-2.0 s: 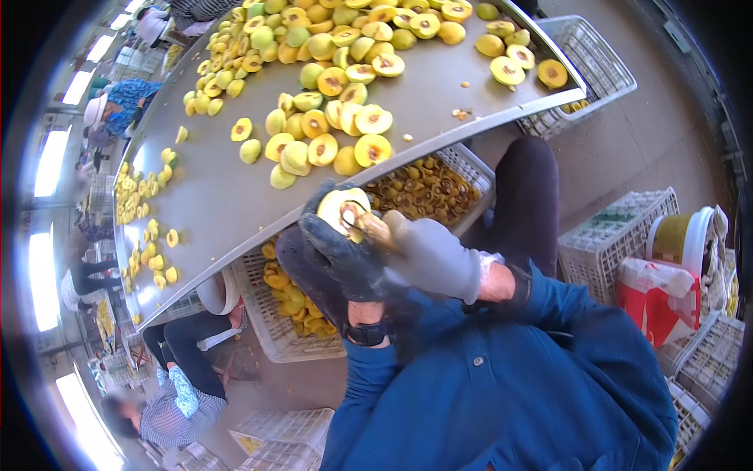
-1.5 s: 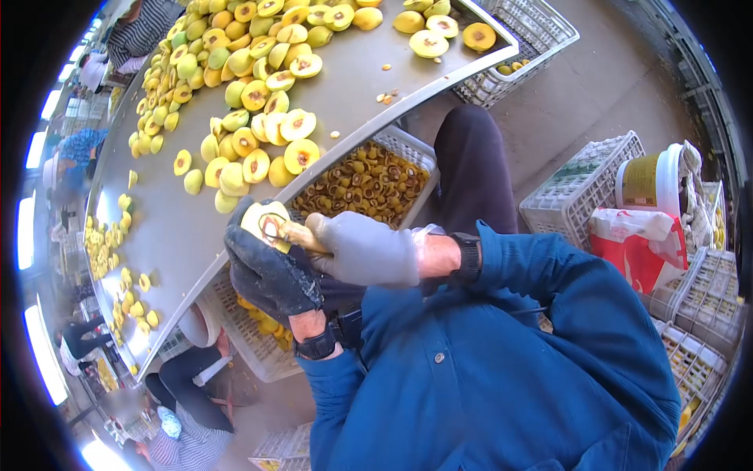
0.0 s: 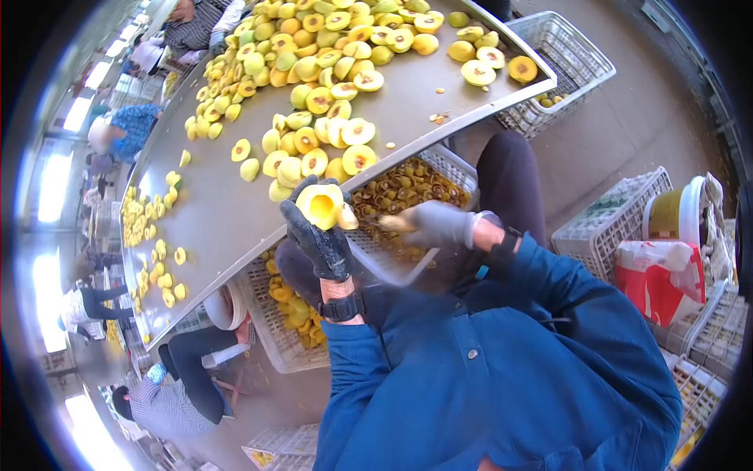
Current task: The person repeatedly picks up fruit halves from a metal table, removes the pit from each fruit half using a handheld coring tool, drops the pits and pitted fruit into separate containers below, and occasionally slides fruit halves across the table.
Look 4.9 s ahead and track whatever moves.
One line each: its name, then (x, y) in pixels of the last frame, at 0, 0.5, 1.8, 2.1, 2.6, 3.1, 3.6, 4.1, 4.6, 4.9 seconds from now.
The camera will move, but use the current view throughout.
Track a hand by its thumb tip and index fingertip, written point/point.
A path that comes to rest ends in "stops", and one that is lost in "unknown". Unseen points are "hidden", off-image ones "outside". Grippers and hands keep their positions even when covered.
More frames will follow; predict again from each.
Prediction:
wooden-handled coring tool: (393, 223) (423, 222) (340, 152) (341, 191) (358, 214) (361, 221) (367, 220) (373, 219) (366, 216) (369, 209)
large yellow peach half: (291, 172) (291, 172) (306, 177) (305, 190) (309, 215) (337, 212) (341, 211) (340, 214) (337, 213) (327, 227)
peach pit with flesh: hidden hidden hidden (313, 187) (319, 213) (344, 213) (347, 212) (344, 216) (339, 211) (324, 231)
left hand: (282, 208)/(310, 179) (240, 254)/(230, 250) (290, 182)/(290, 151) (274, 193)/(288, 161) (291, 210)/(304, 183) (348, 262)/(335, 238) (347, 268)/(341, 247) (343, 205)/(330, 179) (325, 217)/(319, 195) (312, 227)/(311, 210)
right hand: (406, 240)/(404, 232) (429, 234)/(436, 226) (325, 168)/(335, 168) (344, 213)/(361, 198) (371, 231)/(374, 214) (376, 243)/(379, 222) (382, 242)/(389, 222) (388, 231)/(390, 217) (376, 237)/(382, 218) (358, 242)/(364, 206)

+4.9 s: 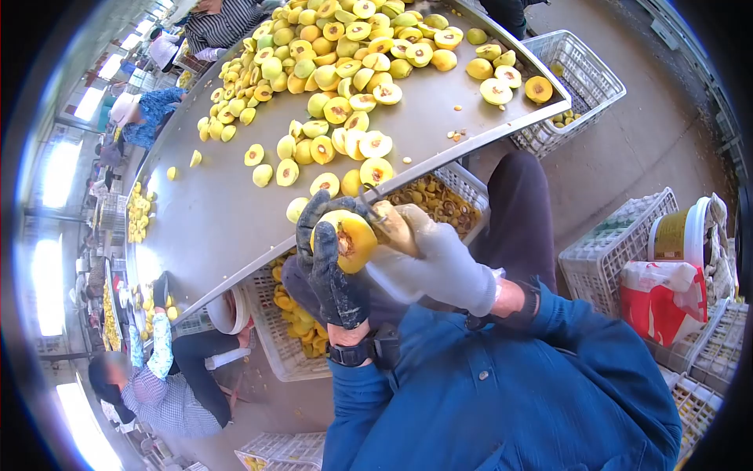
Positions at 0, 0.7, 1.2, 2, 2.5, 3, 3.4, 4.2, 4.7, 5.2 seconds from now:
wooden-handled coring tool: (392, 224) (383, 214) (385, 216) (377, 246) (389, 265) (386, 263) (418, 225) (432, 242) (389, 190) (382, 245)
large yellow peach half: (347, 240) (351, 220) (348, 228) (353, 233) (372, 239) (364, 230) (332, 222) (260, 291) hidden hidden
yellow peach half: (325, 186) (325, 186) (325, 186) (325, 186) (325, 186) (325, 186) (325, 186) (325, 186) (344, 210) (350, 237)
peach pit with flesh: (344, 244) (346, 235) (348, 229) (356, 237) (366, 231) (372, 228) (375, 226) hidden hidden hidden
left hand: (332, 239)/(331, 222) (349, 219)/(350, 199) (328, 221)/(332, 193) (317, 236)/(334, 208) (332, 223)/(365, 199) (308, 219)/(349, 199) (293, 228)/(317, 201) (281, 207)/(268, 195) (346, 208)/(325, 184) (323, 224)/(323, 199)
right hand: (379, 257)/(386, 221) (382, 243)/(382, 203) (377, 243)/(396, 221) (384, 266)/(396, 250) (393, 291)/(396, 283) (395, 291)/(402, 296) (429, 232)/(433, 227) (436, 254)/(443, 245) (380, 208)/(384, 199) (385, 260)/(396, 248)

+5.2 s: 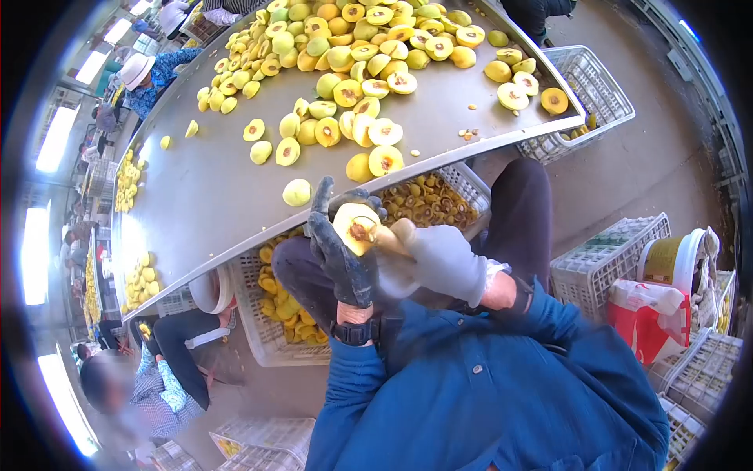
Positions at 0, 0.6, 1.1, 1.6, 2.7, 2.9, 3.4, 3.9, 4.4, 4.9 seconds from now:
wooden-handled coring tool: (388, 239) (397, 250) (405, 264) (433, 230) (383, 232) (383, 233) (397, 245) (399, 270) (430, 232) (445, 242)
yellow peach half: (356, 227) (375, 233) (392, 240) (352, 219) hidden hidden hidden hidden hidden hidden
pale yellow-green peach half: (296, 192) (296, 192) (296, 192) (296, 192) (329, 216) (347, 224) (371, 218) (383, 238) (306, 237) hidden
peach pit with flesh: (359, 232) (376, 239) (387, 241) (393, 242) hidden hidden hidden hidden hidden hidden
left hand: (331, 212)/(331, 184) (341, 211)/(364, 186) (351, 216)/(380, 196) (300, 211)/(338, 181) (324, 246)/(305, 219) (344, 268)/(330, 243) (351, 214)/(352, 184) (328, 223)/(385, 196) (258, 233)/(291, 201) (369, 177)/(355, 151)
right hand: (390, 255)/(403, 244) (402, 272)/(406, 261) (404, 292)/(415, 293) (444, 243)/(450, 232) (389, 252)/(395, 232) (389, 253)/(399, 237) (395, 268)/(400, 264) (403, 300)/(404, 312) (439, 247)/(445, 237) (454, 252)/(458, 243)

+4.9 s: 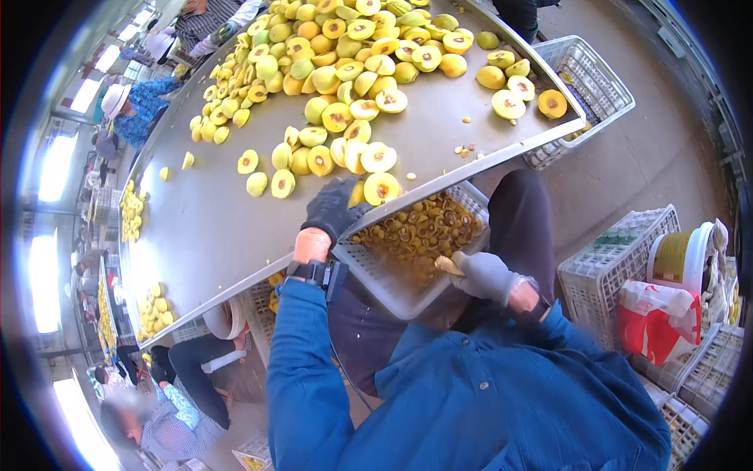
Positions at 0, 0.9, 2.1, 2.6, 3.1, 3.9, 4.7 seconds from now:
wooden-handled coring tool: (448, 266) (399, 258) (418, 290) (393, 275) (428, 246) (439, 251) (370, 213)
golden peach half: (355, 192) (365, 240) (401, 272) (380, 264) (360, 246) hidden hidden
yellow-green peach half: (282, 183) (282, 183) (282, 183) (282, 183) (282, 183) (282, 183) (344, 242)
left hand: (365, 206)/(349, 180) (373, 279)/(355, 259) (352, 248)/(403, 234) (333, 248)/(388, 230) (309, 237)/(348, 201) (252, 278)/(244, 271) (350, 237)/(328, 203)
right hand: (457, 275)/(461, 266) (402, 284)/(422, 264) (416, 320)/(421, 325) (395, 304)/(405, 301) (430, 260)/(432, 245) (442, 262)/(452, 251) (364, 228)/(370, 215)

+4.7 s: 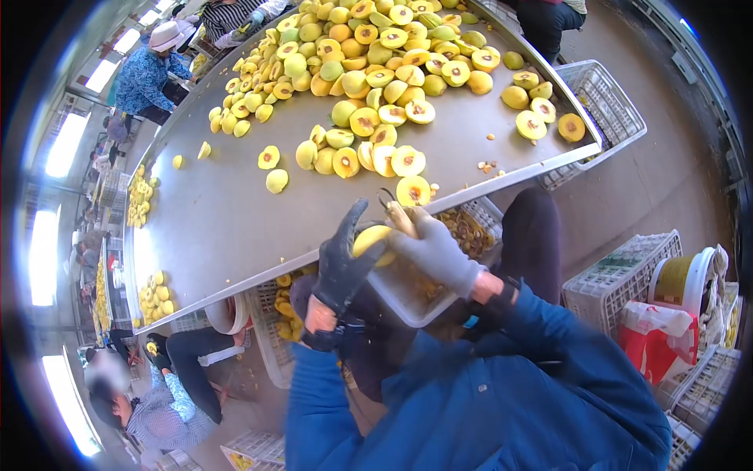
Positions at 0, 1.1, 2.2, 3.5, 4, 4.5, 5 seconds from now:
wooden-handled coring tool: (400, 218) (415, 302) (428, 289) (458, 265) (415, 223) (414, 272) (415, 274)
yellow-green peach half: (373, 245) (390, 273) (404, 256) hidden hidden hidden hidden
orange-yellow peach half: (345, 162) (345, 162) (345, 162) (353, 166) (384, 239) (388, 265) (398, 260)
left hand: (377, 240)/(357, 205) (359, 264)/(379, 234) (353, 230)/(407, 215) (358, 165)/(346, 152) (375, 233)/(368, 212) (356, 267)/(360, 232) (374, 252)/(371, 222)
right hand: (395, 232)/(399, 220) (415, 332)/(416, 332) (431, 320)/(437, 321) (459, 276)/(468, 265) (406, 237)/(400, 237) (420, 294)/(432, 278) (420, 302)/(423, 283)

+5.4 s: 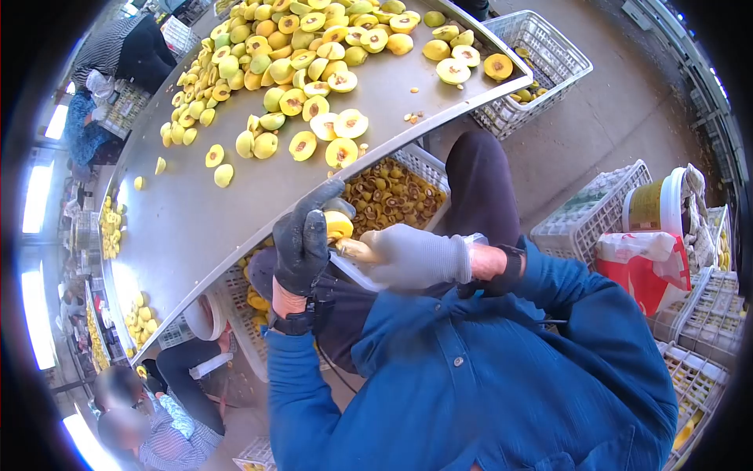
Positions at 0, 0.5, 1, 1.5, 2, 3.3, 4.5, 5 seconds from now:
wooden-handled coring tool: (355, 250) (391, 229) (331, 236) (338, 241) (391, 230) (340, 189) (348, 254) (395, 224)
orange-yellow peach half: (337, 226) (293, 223) (304, 230) (281, 256) (243, 277) hidden hidden hidden
yellow peach half: (302, 145) (302, 145) (302, 145) (302, 145) (302, 145) (307, 204) (326, 229) (292, 220)
left hand: (317, 209)/(333, 182) (250, 230)/(273, 193) (259, 254)/(273, 217) (250, 260)/(249, 231) (209, 285)/(214, 263) (320, 206)/(291, 183) (278, 212)/(330, 205) (263, 227)/(284, 194)
right hand: (364, 271)/(370, 270) (405, 240)/(405, 228) (345, 248)/(351, 234) (345, 257)/(348, 238) (399, 239)/(405, 228) (340, 208)/(346, 188) (361, 289)/(364, 297) (405, 240)/(411, 228)

